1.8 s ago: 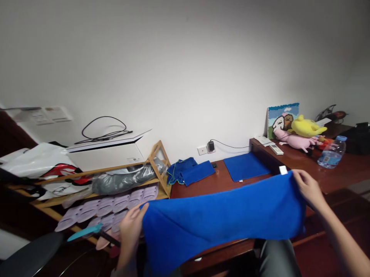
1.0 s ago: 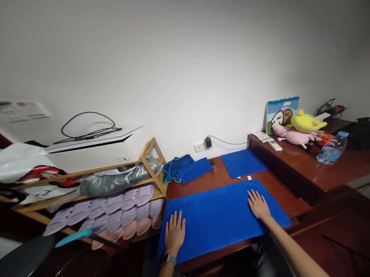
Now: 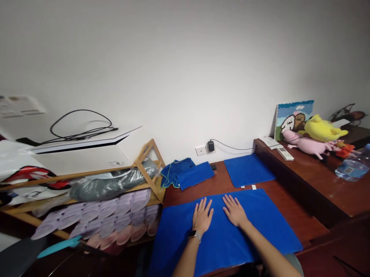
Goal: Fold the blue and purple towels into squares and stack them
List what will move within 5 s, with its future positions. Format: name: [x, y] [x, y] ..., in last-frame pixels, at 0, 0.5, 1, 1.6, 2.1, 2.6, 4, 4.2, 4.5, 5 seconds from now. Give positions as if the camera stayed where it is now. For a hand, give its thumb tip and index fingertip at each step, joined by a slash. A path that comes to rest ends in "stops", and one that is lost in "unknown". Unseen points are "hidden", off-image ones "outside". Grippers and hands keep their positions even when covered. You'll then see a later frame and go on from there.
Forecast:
left hand: [211, 209]/[210, 199] [177, 215]/[173, 207] [207, 206]/[207, 198] [179, 212]/[176, 204] [206, 211]/[205, 201] [179, 232]/[177, 220] [174, 250]/[173, 234] [181, 229]/[182, 216] [204, 214]/[203, 204] [172, 217]/[166, 210]
right hand: [225, 207]/[224, 197] [259, 197]/[260, 189] [223, 202]/[222, 192] [256, 193]/[257, 186] [235, 203]/[234, 193] [259, 211]/[259, 201] [266, 220]/[267, 207] [246, 210]/[246, 199] [213, 212]/[211, 201] [259, 194]/[261, 187]

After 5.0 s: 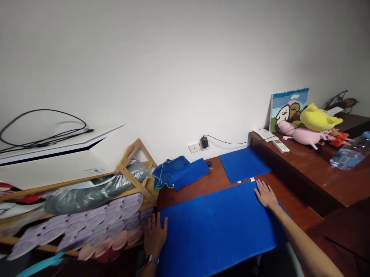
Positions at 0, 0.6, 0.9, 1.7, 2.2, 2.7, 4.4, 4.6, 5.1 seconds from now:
blue towel with white tag: [217, 227] [217, 227] [217, 227] [217, 227] [217, 227] [218, 227] [188, 243] [174, 247] [185, 229]
left hand: [167, 220]/[160, 213] [192, 207]/[191, 198] [171, 215]/[167, 206] [186, 207]/[182, 201] unknown
right hand: [255, 188]/[257, 181] [215, 205]/[214, 193] [247, 191]/[247, 182] [262, 181]/[261, 176] [261, 182]/[260, 177] [260, 178]/[260, 180] [157, 218]/[154, 219] [165, 200]/[168, 197] [225, 196]/[221, 192]

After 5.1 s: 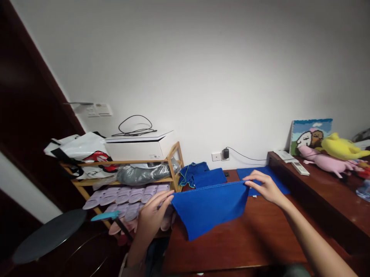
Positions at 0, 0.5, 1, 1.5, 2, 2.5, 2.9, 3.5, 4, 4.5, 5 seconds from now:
blue towel with white tag: [211, 208] [233, 231] [233, 229] [223, 231] [223, 231] [223, 231] [223, 231] [223, 231] [220, 224] [218, 228] [223, 227]
right hand: [246, 183]/[243, 181] [278, 201]/[275, 200] [252, 182]/[252, 183] [234, 231]/[233, 221] [234, 234]/[236, 221] [230, 223]/[233, 212] [236, 215]/[239, 206] [231, 200]/[234, 193] [226, 199]/[228, 192] [235, 219]/[239, 209] [239, 221]/[242, 210]

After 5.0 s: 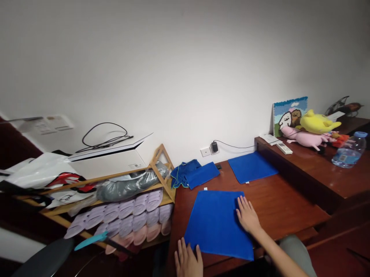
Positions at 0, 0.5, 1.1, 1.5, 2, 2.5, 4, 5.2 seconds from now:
left hand: [195, 245]/[189, 239] [210, 233]/[205, 220] [232, 235]/[233, 223] [266, 254]/[264, 233] [266, 257]/[266, 230] [223, 202]/[225, 197] [226, 199]/[225, 191] [213, 217]/[210, 207]
right hand: [235, 211]/[237, 200] [233, 219]/[233, 206] [241, 229]/[239, 216] [234, 213]/[232, 202] [229, 194]/[232, 186] [228, 199]/[231, 190] [228, 197]/[228, 189] [226, 212]/[226, 201]

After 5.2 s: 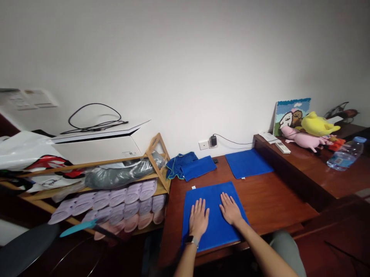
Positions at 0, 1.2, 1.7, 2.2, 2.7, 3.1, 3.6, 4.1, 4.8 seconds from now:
left hand: [208, 210]/[206, 200] [200, 225]/[197, 212] [199, 227]/[196, 214] [210, 212]/[208, 202] [203, 214]/[200, 204] [209, 204]/[207, 195] [214, 198]/[214, 190] [195, 200]/[193, 193] [195, 200]/[193, 193]
right hand: [222, 206]/[222, 195] [227, 214]/[230, 202] [231, 214]/[233, 203] [218, 211]/[220, 200] [233, 202]/[236, 193] [218, 200]/[220, 191] [219, 194]/[220, 186] [227, 189]/[228, 181] [230, 188]/[233, 181]

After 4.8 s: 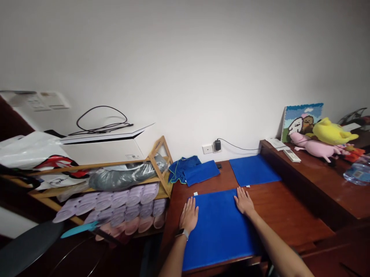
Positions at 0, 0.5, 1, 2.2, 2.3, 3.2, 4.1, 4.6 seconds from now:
left hand: [196, 207]/[195, 199] [196, 207]/[195, 198] [196, 207]/[195, 198] outside/[196, 267] [180, 272]/[190, 261] [186, 189]/[187, 185] [208, 216]/[206, 204] [196, 209]/[193, 199]
right hand: [234, 195]/[237, 188] [219, 200]/[221, 191] [210, 216]/[212, 204] [262, 264]/[253, 253] [262, 257]/[253, 248] [240, 183]/[238, 181] [236, 209]/[236, 199] [232, 206]/[233, 196]

